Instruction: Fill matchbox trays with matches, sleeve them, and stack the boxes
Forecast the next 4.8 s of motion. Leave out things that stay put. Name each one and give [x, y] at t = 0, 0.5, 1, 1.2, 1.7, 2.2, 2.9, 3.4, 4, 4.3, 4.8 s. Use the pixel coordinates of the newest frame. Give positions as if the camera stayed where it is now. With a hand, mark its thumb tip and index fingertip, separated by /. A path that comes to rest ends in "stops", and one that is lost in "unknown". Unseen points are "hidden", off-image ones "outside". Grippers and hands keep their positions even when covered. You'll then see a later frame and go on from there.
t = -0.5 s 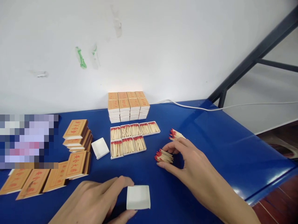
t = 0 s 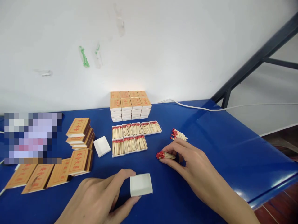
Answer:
bunch of red-tipped matches: [166, 156] [167, 156] [142, 181] [142, 181] [141, 182] [141, 182] [141, 182] [139, 181] [138, 182] [138, 183] [136, 185]
small bunch of red-tipped matches: hidden hidden [167, 156] [167, 156] [167, 156] [167, 156] [163, 157] [164, 157] [163, 159] [159, 163] [137, 183]
left hand: [140, 193]/[135, 179] [138, 193]/[134, 175] [133, 192]/[133, 181] [133, 191]/[133, 180] [134, 189]/[135, 176] [133, 190]/[135, 177] [132, 188]/[134, 176] [130, 184]/[133, 173] [130, 187]/[134, 176] [131, 188]/[133, 176] [131, 189]/[132, 180]
right hand: [162, 155]/[163, 159] [163, 156]/[163, 161] [145, 181]/[138, 195] [140, 184]/[135, 192] [142, 183]/[138, 186] [148, 181]/[147, 186] [165, 161]/[161, 161] [166, 158]/[166, 158] [166, 157]/[166, 161] [163, 162]/[163, 167] [154, 178]/[143, 188]

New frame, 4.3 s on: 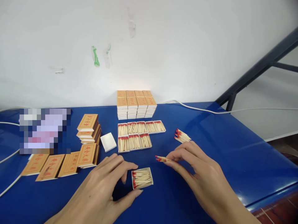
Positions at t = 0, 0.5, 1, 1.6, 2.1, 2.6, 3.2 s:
small bunch of red-tipped matches: [163, 160] [142, 177] hidden hidden hidden hidden hidden
left hand: [135, 183]/[138, 171] [135, 184]/[136, 175] [135, 183]/[137, 178] [136, 183]/[136, 177] [136, 182]/[137, 177] [136, 183]/[136, 176] [137, 184]/[135, 179]
right hand: [167, 160]/[167, 164] [158, 175]/[147, 183] [146, 169]/[147, 171] [150, 178]/[147, 180] [158, 174]/[151, 171] [155, 177]/[151, 183] [151, 189]/[143, 172]

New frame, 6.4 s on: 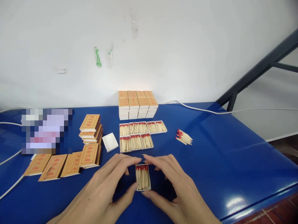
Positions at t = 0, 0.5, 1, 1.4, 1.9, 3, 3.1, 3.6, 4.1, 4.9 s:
white matchbox tray: [143, 177] [148, 174] [151, 172] [160, 162] [161, 146] [157, 140] stops
white matchbox tray: [110, 142] [110, 142] [110, 142] [110, 142] [110, 142] [110, 142] [110, 141] [110, 146] [133, 178] [141, 181]
bunch of red-tipped matches: [143, 177] [148, 174] [151, 172] [160, 162] [161, 146] [157, 140] stops
left hand: [134, 179]/[143, 160] [136, 178]/[138, 158] [135, 177]/[138, 158] [137, 176]/[138, 158] [136, 177]/[137, 160] [108, 164]/[112, 149] [108, 162]/[110, 146] [101, 167]/[109, 158] [134, 188]/[136, 183] [136, 185]/[144, 170]
right hand: [148, 186]/[143, 157] [150, 184]/[147, 156] [153, 182]/[149, 155] [164, 169]/[159, 148] [167, 152]/[162, 135] [163, 145]/[159, 126] [163, 146]/[160, 126] [178, 147]/[180, 125] [184, 148]/[183, 134] [183, 140]/[185, 130]

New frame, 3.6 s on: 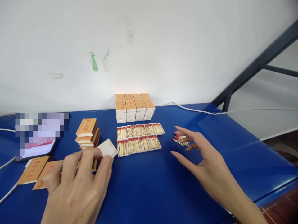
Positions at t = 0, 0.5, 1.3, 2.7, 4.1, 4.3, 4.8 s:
white matchbox tray: [108, 150] [131, 182] [139, 185] [141, 188] stops
bunch of red-tipped matches: [182, 139] [182, 139] [182, 138] [176, 147] stops
left hand: [99, 172]/[107, 162] [133, 192]/[134, 187] [134, 189]/[142, 174] [136, 189]/[145, 178] [136, 188]/[144, 180] [135, 189]/[144, 180] [136, 189]/[143, 176]
right hand: [175, 149]/[176, 127] [182, 150]/[180, 136] [180, 141]/[183, 132] [178, 152]/[178, 155] [171, 155]/[173, 163] [174, 155]/[175, 162] [168, 158]/[171, 166]

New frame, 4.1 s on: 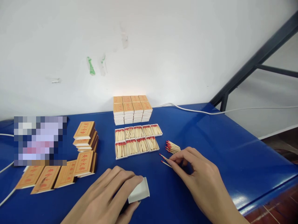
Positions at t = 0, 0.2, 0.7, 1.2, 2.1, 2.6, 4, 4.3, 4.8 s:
single red-tipped match: [165, 158] [165, 158] [164, 157] [164, 157] [162, 164] hidden hidden hidden hidden
single red-tipped match: hidden hidden hidden hidden hidden hidden hidden [169, 154] [163, 161]
left hand: [133, 191]/[142, 182] [132, 191]/[141, 182] [133, 191]/[141, 179] [135, 195]/[139, 176] [134, 194]/[139, 172] stops
right hand: [169, 156]/[172, 164] [172, 156]/[173, 164] [166, 160]/[169, 167] [166, 154]/[166, 159] [162, 160]/[165, 164] [176, 151]/[174, 153] [176, 153]/[173, 154] [174, 153]/[173, 157] [169, 160]/[169, 165]

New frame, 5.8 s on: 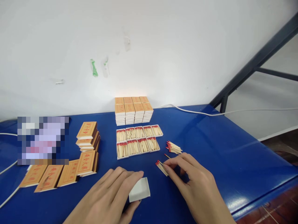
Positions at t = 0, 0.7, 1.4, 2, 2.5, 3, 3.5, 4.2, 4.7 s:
single red-tipped match: [169, 157] [163, 165] hidden hidden hidden hidden hidden hidden hidden
single red-tipped match: hidden hidden [174, 154] [167, 160] hidden hidden hidden hidden hidden
single red-tipped match: hidden hidden hidden hidden hidden [169, 152] [165, 162] hidden hidden
single red-tipped match: hidden hidden hidden hidden hidden hidden [170, 152] [170, 152] [165, 165]
right hand: [165, 163]/[165, 169] [165, 161]/[163, 168] [178, 153]/[175, 155] [171, 159]/[168, 163] [176, 157]/[171, 156] [177, 151]/[176, 156] [169, 162]/[167, 166] [176, 153]/[173, 155] [169, 160]/[167, 164]

